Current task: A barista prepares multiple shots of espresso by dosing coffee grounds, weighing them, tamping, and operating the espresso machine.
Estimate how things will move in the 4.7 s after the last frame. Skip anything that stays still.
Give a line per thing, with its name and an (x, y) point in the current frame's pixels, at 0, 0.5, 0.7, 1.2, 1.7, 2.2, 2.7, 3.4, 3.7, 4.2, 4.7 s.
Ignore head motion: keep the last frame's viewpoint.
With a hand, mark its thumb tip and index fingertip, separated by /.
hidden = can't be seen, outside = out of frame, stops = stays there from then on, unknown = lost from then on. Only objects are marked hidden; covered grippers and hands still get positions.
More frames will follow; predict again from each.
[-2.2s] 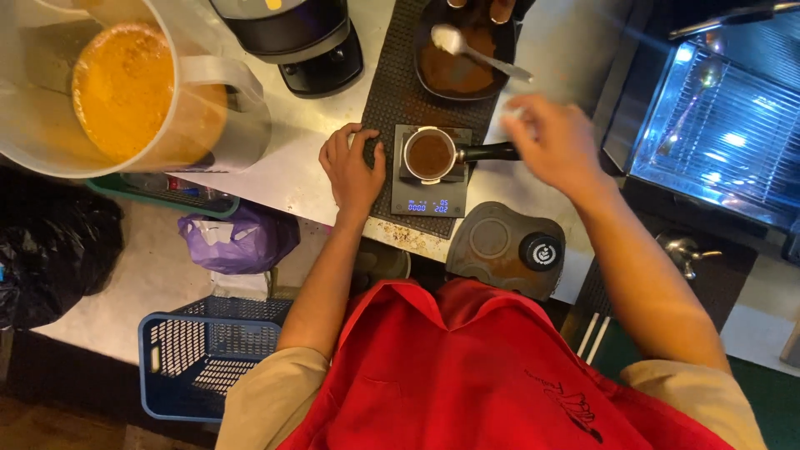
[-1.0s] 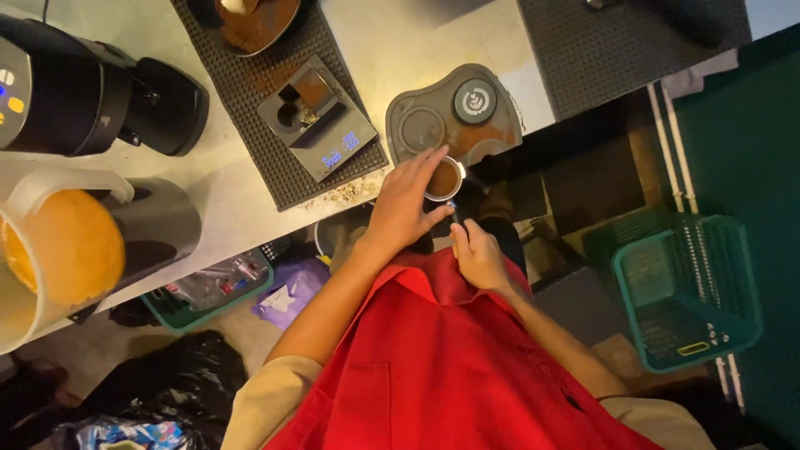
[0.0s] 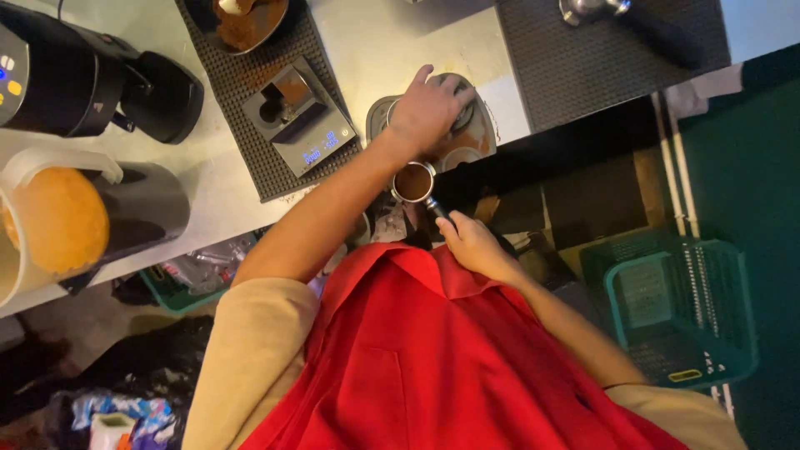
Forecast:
black-handled portafilter: (430, 202) (433, 198) (434, 198) (435, 198) (434, 200) (435, 199) (440, 201) (279, 170) (157, 126) (142, 110) (143, 116)
round black coffee distributor: (455, 100) (396, 182) (400, 184) (409, 183) (415, 178) (416, 179) (459, 128) (471, 130) stops
left hand: (445, 123)/(475, 92) (398, 207)/(396, 159) (400, 207)/(403, 161) (410, 208)/(414, 164) (417, 200)/(421, 204) (412, 204)/(422, 208) (467, 161)/(472, 112) (283, 221)/(275, 204) (276, 169)/(258, 166) stops
right hand: (440, 221)/(449, 237) (447, 212)/(457, 231) (449, 210)/(460, 231) (450, 211)/(462, 230) (449, 213)/(455, 232) (449, 212)/(458, 232) (449, 211)/(456, 231) (303, 181)/(308, 195) (174, 142)/(188, 151) (142, 124)/(164, 132) (134, 128)/(164, 135)

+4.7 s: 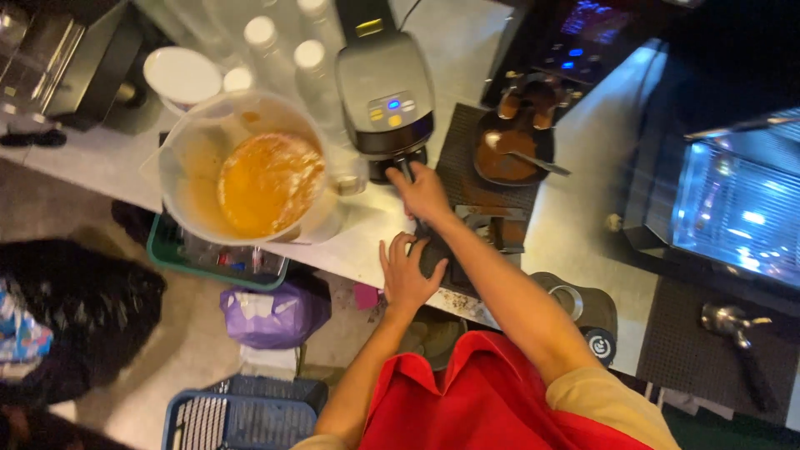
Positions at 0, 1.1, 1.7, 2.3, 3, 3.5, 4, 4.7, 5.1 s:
black-handled portafilter: (405, 169) outside outside outside outside stops
left hand: (444, 260)/(426, 243) (736, 365)/(727, 354) (738, 351)/(731, 342) (746, 359)/(745, 351) outside outside (788, 311)/(763, 264) (738, 343)/(723, 332) (744, 349)/(728, 343)
right hand: (390, 169)/(399, 186) outside outside outside outside outside outside outside outside

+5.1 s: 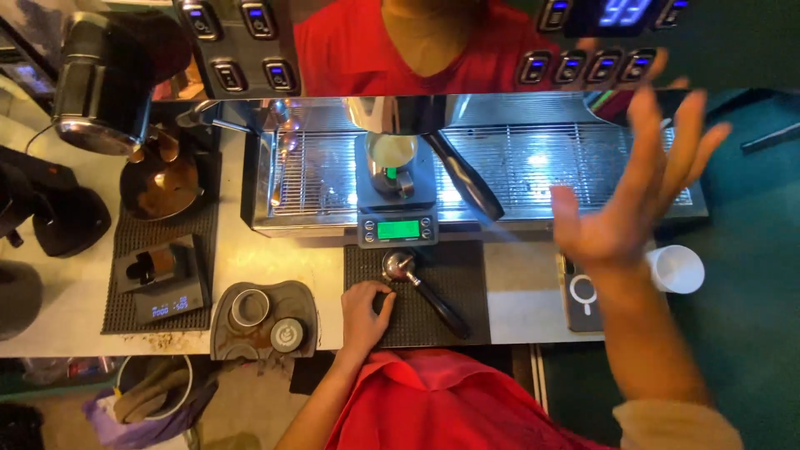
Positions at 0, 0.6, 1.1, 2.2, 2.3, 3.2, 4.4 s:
black-handled portafilter: (420, 286) (418, 280) (431, 302) (175, 256) (160, 249) (172, 254) (172, 254)
metal spoon: hidden hidden hidden (139, 188) (139, 188) (139, 188) (146, 165)
metal dosing ring: (250, 307) (250, 307) (250, 307) (177, 247) (159, 243) (146, 264) (146, 264)
left hand: (392, 294)/(389, 293) (394, 292)/(388, 296) (346, 319)/(344, 315) (139, 298)/(96, 243) (143, 293)/(119, 244) (119, 293)/(92, 274) (123, 289)/(120, 279)
right hand: (554, 187)/(636, 106) (434, 301)/(439, 275) (442, 324)/(430, 317) (168, 269)/(179, 256) (163, 256)/(170, 243) (179, 298)/(174, 270) (177, 169)/(167, 162)

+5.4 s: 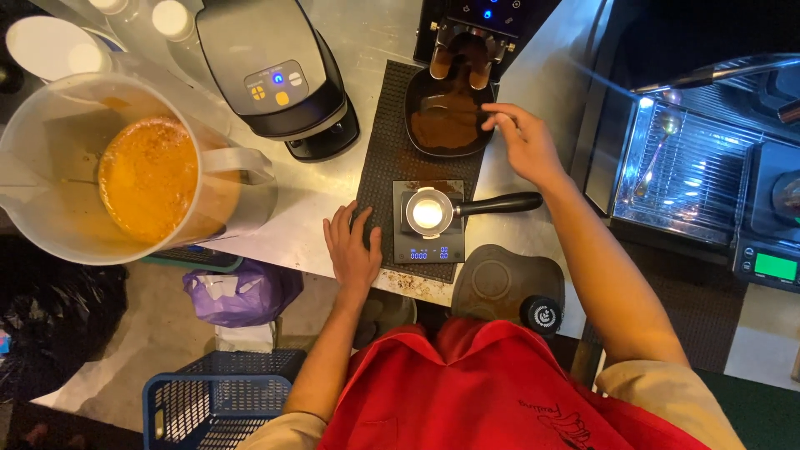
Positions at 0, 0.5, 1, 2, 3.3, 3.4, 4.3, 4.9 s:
metal spoon: (468, 111) (484, 98) (477, 114) (483, 99) (483, 128) (489, 125) (504, 111) (465, 125)
right hand: (501, 114)/(482, 106) (514, 115)/(501, 101) (512, 120)/(497, 111) (507, 121)/(495, 109) (514, 127)/(499, 121) (526, 122)/(510, 115) (536, 130)/(524, 119) (493, 129)/(477, 122)

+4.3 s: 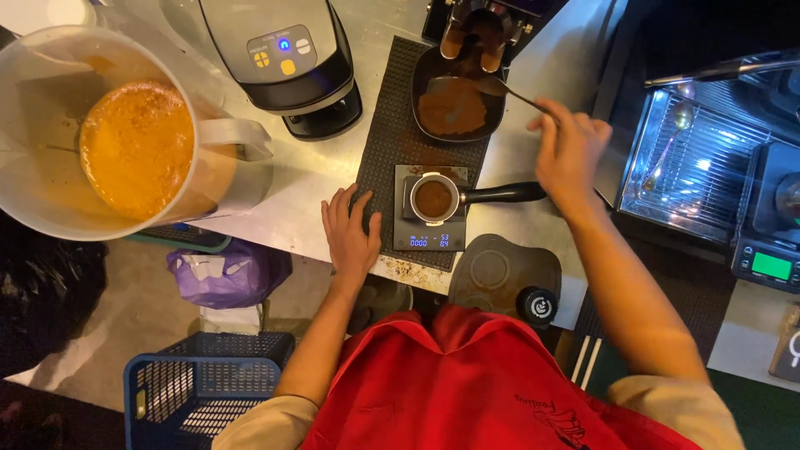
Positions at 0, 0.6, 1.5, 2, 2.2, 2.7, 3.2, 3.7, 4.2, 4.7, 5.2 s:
metal spoon: (516, 95) (475, 108) (495, 116) (486, 197) (510, 193) (485, 109) (485, 106) (490, 113) (489, 200) (497, 87) (481, 121)
right hand: (547, 117)/(535, 104) (503, 114)/(487, 105) (533, 118)/(519, 110) (521, 213)/(505, 198) (550, 196)/(539, 179) (511, 112)/(496, 102) (523, 108)/(509, 102) (531, 112)/(518, 108) (531, 219)/(515, 205) (524, 106)/(509, 93) (513, 122)/(499, 116)

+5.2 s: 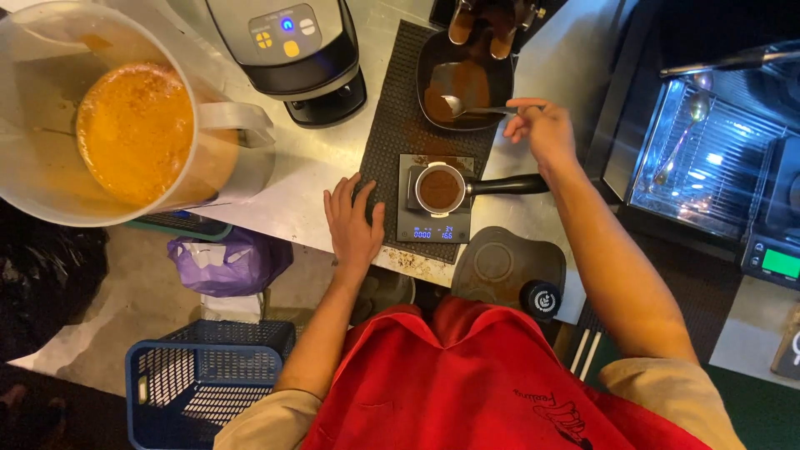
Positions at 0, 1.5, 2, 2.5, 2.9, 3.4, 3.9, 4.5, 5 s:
metal spoon: (489, 110) (490, 108) (525, 145) (515, 175) (517, 164) (457, 87) stops
left hand: (382, 199)/(374, 184) (380, 202)/(375, 184) (380, 202)/(374, 184) (383, 200)/(373, 184) (382, 199)/(374, 183) (372, 212)/(366, 187) (476, 313)/(476, 323) (501, 337)/(501, 335) (519, 337)/(516, 340)
right hand: (522, 111)/(508, 104) (526, 108)/(509, 106) (577, 149)/(553, 142) (567, 189)/(548, 173) (567, 177)/(551, 161) (572, 207)/(560, 189) (694, 315)/(681, 308) (716, 323)/(714, 307) (692, 326)/(689, 315)

